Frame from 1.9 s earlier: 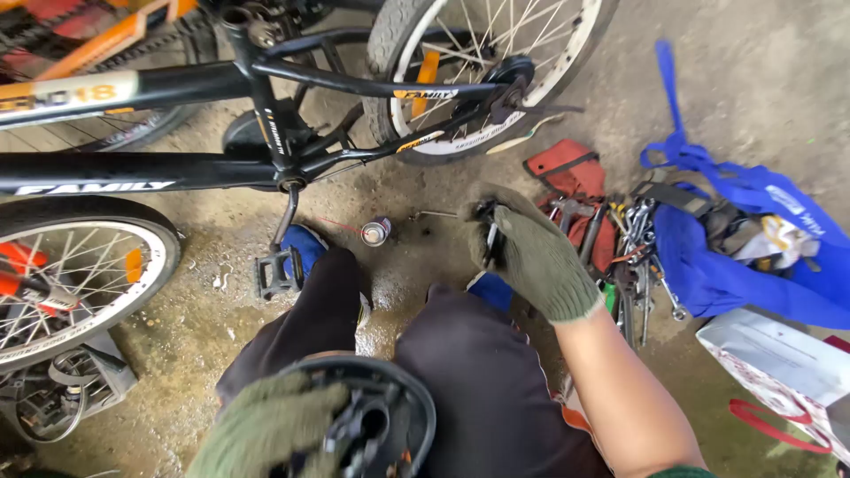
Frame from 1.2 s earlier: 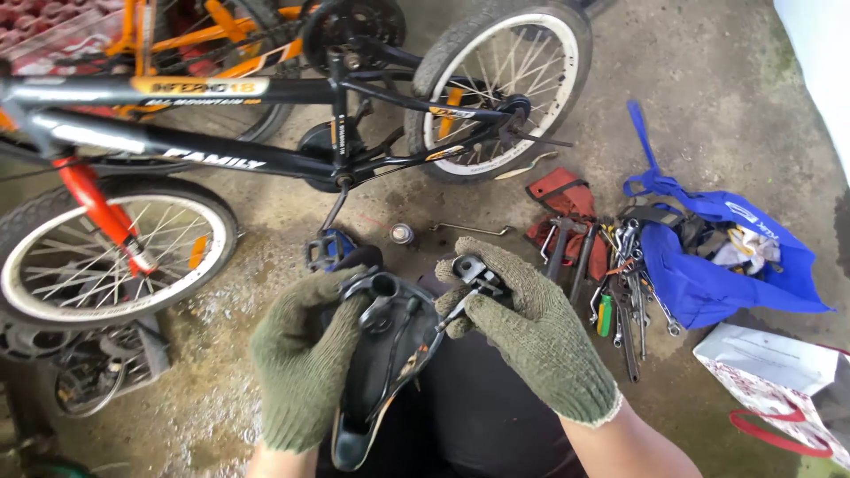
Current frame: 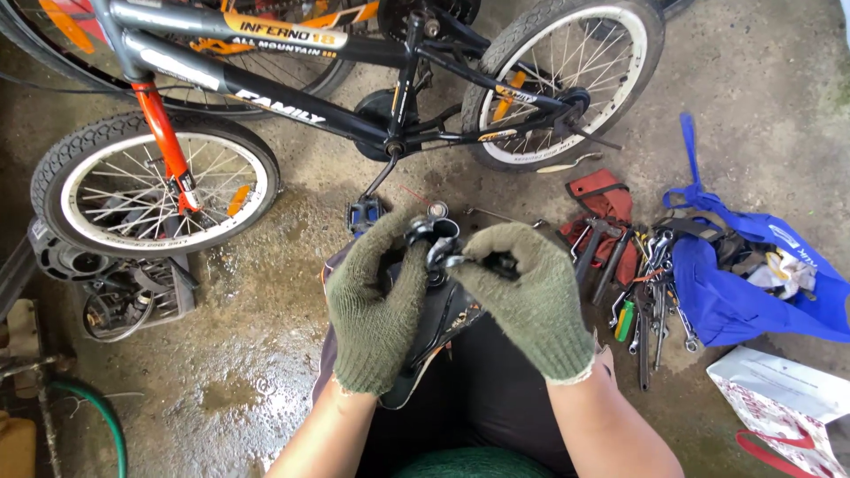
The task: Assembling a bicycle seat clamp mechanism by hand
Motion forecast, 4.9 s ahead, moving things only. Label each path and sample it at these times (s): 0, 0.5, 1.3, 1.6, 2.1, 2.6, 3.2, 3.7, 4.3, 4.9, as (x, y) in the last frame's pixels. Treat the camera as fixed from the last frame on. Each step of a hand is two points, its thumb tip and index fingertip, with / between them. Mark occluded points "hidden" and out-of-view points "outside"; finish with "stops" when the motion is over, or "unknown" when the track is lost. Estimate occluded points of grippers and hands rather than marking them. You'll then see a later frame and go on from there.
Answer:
black bicycle saddle: (436, 316) (431, 307) (408, 313) (404, 308) (396, 319) stops
metal seat clamp: (438, 236) (431, 224) (411, 228) (402, 223) (376, 218) (384, 216) (396, 220) (402, 257) (424, 312) (414, 323)
clamp bolt with end plate: (481, 263) (500, 242) hidden hidden hidden hidden (469, 217) (458, 234) (476, 260) (475, 282)
left hand: (426, 243)/(414, 215) (417, 230)/(405, 196) (400, 238)/(386, 214) (392, 237)/(376, 209) (365, 229)/(345, 201) (375, 225)/(354, 203) (383, 239)/(358, 199) (386, 268)/(376, 224) (411, 322)/(420, 280) (408, 319)/(408, 283)
right hand: (454, 272)/(473, 247) (487, 254)/(482, 219) (441, 258)/(429, 243) (438, 257)/(434, 238) (427, 281)/(435, 258) (431, 274)/(429, 266) (459, 250)/(452, 175) (460, 256)/(470, 216) (486, 292)/(512, 235) (490, 321)/(523, 270)

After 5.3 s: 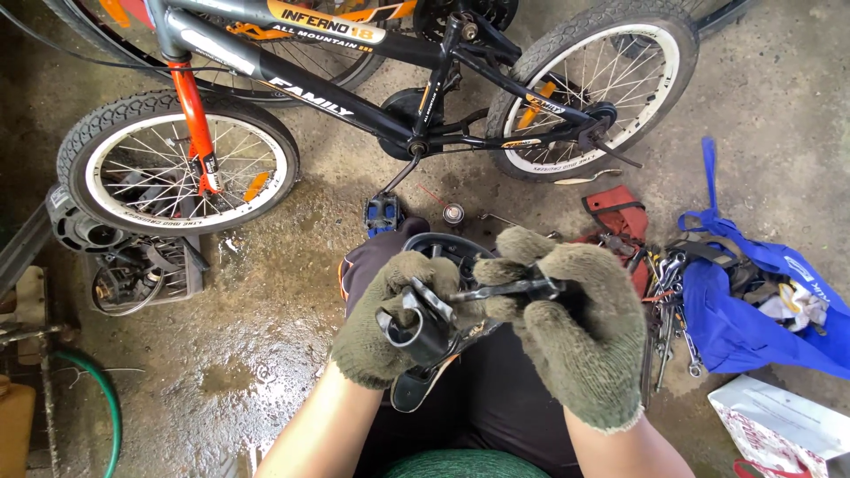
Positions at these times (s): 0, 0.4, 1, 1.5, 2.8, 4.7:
metal seat clamp: (417, 321) (428, 320) (418, 327) (432, 326) (477, 304) (462, 287)
clamp bolt with end plate: (507, 288) (493, 289) (483, 301) (491, 304) (523, 288) hidden
left hand: (448, 295)/(442, 300) (441, 295)/(462, 274) (435, 314)/(420, 304) (436, 317)/(455, 306) (471, 293)/(465, 275) (437, 268)/(469, 248)
right hand: (532, 320)/(553, 263) (503, 315)/(515, 261) (488, 333)/(508, 280) (497, 338)/(491, 280) (518, 316)/(525, 264) (487, 312)/(485, 263)

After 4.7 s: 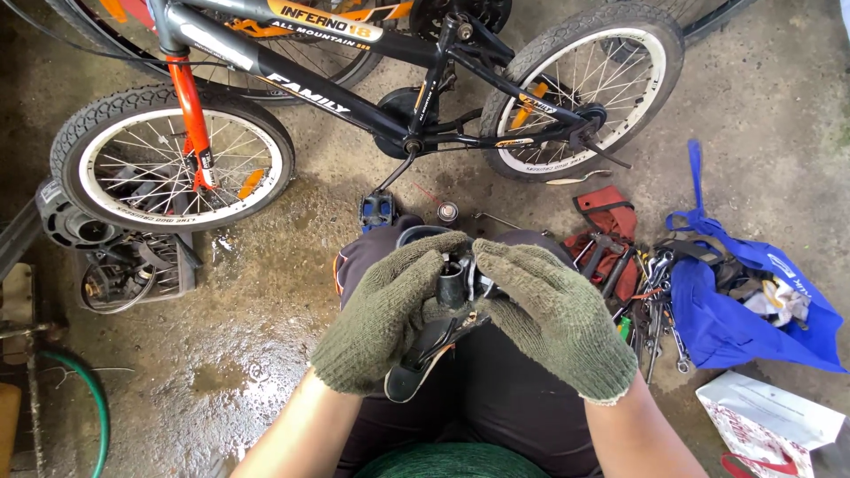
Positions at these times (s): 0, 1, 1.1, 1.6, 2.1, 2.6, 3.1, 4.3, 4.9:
metal seat clamp: (458, 283) (482, 282) (484, 283) (483, 296) (485, 297) (486, 298) (490, 295) (481, 287) (478, 287)
clamp bolt with end plate: hidden (521, 290) (522, 293) (521, 312) (524, 311) (519, 311) (516, 305) (491, 283) (472, 280)
left hand: (435, 264)/(465, 246) (462, 302)/(450, 219) (465, 305)/(450, 225) (455, 318)/(447, 243) (455, 313)/(449, 242) (455, 320)/(453, 258) (463, 318)/(460, 254) (448, 288)/(466, 260) (449, 296)/(458, 256)
right hand: (483, 307)/(481, 258) (505, 319)/(514, 255) (500, 317)/(516, 256) (502, 331)/(523, 275) (504, 325)/(530, 275) (504, 323)/(531, 274) (496, 321)/(516, 266) (509, 318)/(547, 250) (505, 308)/(532, 267)

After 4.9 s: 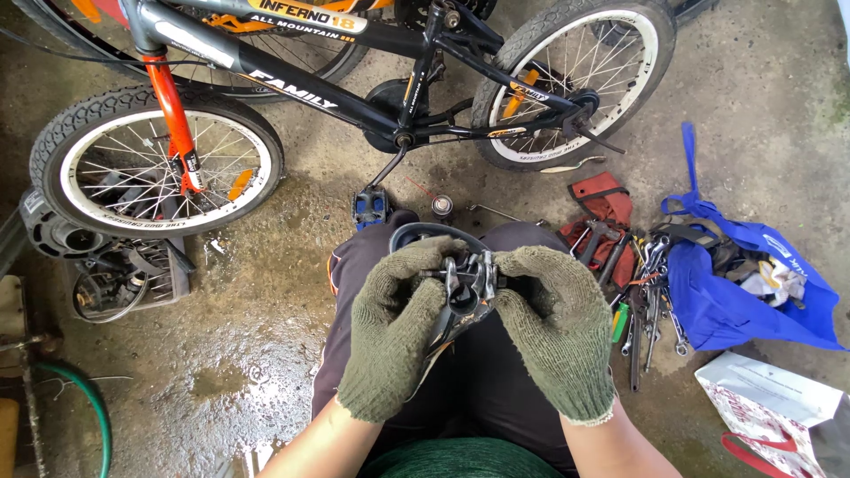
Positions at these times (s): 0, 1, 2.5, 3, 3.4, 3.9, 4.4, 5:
metal seat clamp: (467, 283) (452, 270) (452, 291) (447, 291) (431, 294) (386, 277) stops
clamp bolt with end plate: (462, 276) (479, 276) (470, 285) (463, 287) (450, 286) (396, 271) stops
left hand: (438, 293)/(446, 252) (432, 257)/(447, 240) (429, 282)/(447, 258) (419, 286)/(434, 259) (407, 282)/(421, 261) (352, 257)/(373, 243) (347, 253)/(370, 237) (348, 255)/(375, 234)
right hand: (497, 303)/(522, 260) (476, 303)/(489, 249) (473, 317)/(482, 267) (474, 311)/(482, 273) (467, 299)/(476, 265) (467, 276)/(455, 247) (439, 294)/(446, 268) (438, 275)/(447, 263)

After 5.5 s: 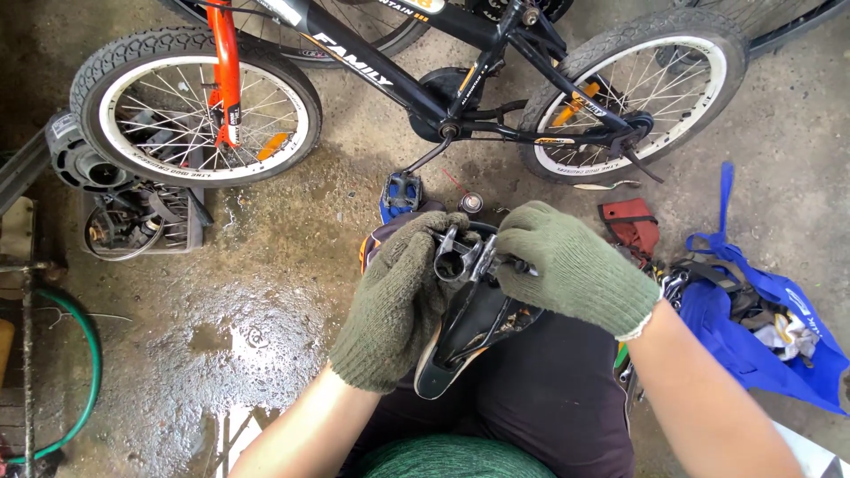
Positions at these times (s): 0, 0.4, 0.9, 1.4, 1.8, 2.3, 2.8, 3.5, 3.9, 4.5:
metal seat clamp: (460, 258) (471, 266) (474, 273) (497, 278) (507, 279) (502, 293) (495, 286) (432, 333) (423, 297) (464, 284)
clamp bolt with end plate: (475, 254) (489, 262) (489, 271) (513, 280) hidden hidden hidden hidden hidden hidden
round black clamp plate: hidden (544, 250) (563, 249) (533, 237) (523, 255) hidden hidden hidden hidden hidden
left hand: (423, 242)/(451, 223) (436, 248)/(464, 231) (486, 286)/(483, 235) (469, 255)/(497, 242) (489, 268)/(514, 244) (501, 301)/(521, 242) (497, 289)/(499, 223) (470, 354)/(469, 326) (446, 313)/(447, 284) (453, 288)/(472, 254)
right hand: (495, 277)/(504, 256) (557, 249)/(562, 229) (583, 260)/(580, 214) (544, 297)/(541, 244) (535, 278)/(536, 246) (526, 296)/(506, 256) (508, 321)/(497, 259) (509, 367)/(490, 333) (516, 295)/(507, 265) (519, 278)/(519, 261)

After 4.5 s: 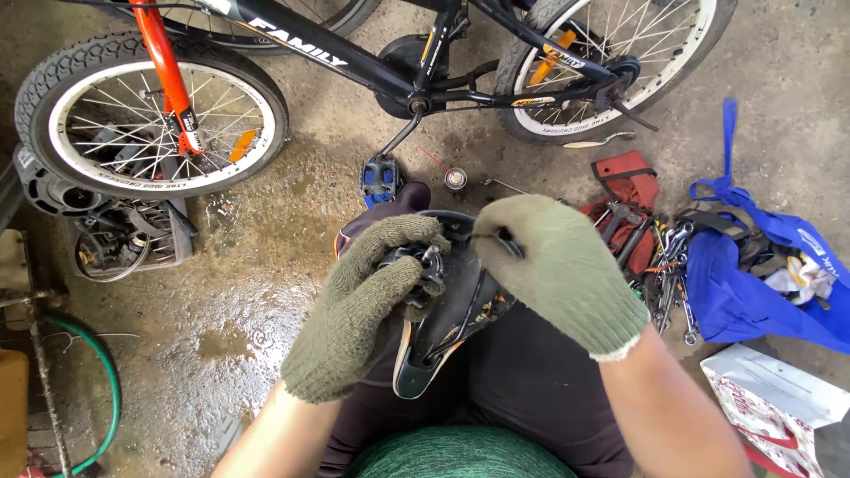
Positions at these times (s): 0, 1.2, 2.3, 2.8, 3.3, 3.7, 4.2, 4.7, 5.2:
metal seat clamp: (422, 266) (442, 249) (459, 246) (462, 266) (472, 256) (485, 231) (480, 235) (453, 224) (347, 244)
clamp bolt with end plate: hidden hidden hidden hidden (471, 255) (485, 237) (469, 233) (453, 228) hidden
left hand: (409, 272)/(430, 232) (456, 269)/(468, 224) (460, 251)/(477, 205) (461, 245)/(486, 208) (468, 225)/(493, 188) (451, 245)/(486, 181) (493, 288)/(490, 169) (490, 274)/(491, 169) (404, 315)/(364, 191)
right hand: (485, 252)/(484, 234) (475, 289)/(488, 251) (496, 274)/(484, 228) (497, 282)/(485, 257) (496, 290)/(503, 247) (499, 267)/(533, 220) (494, 268)/(527, 226) (499, 248)/(494, 212) (614, 122)/(619, 88)

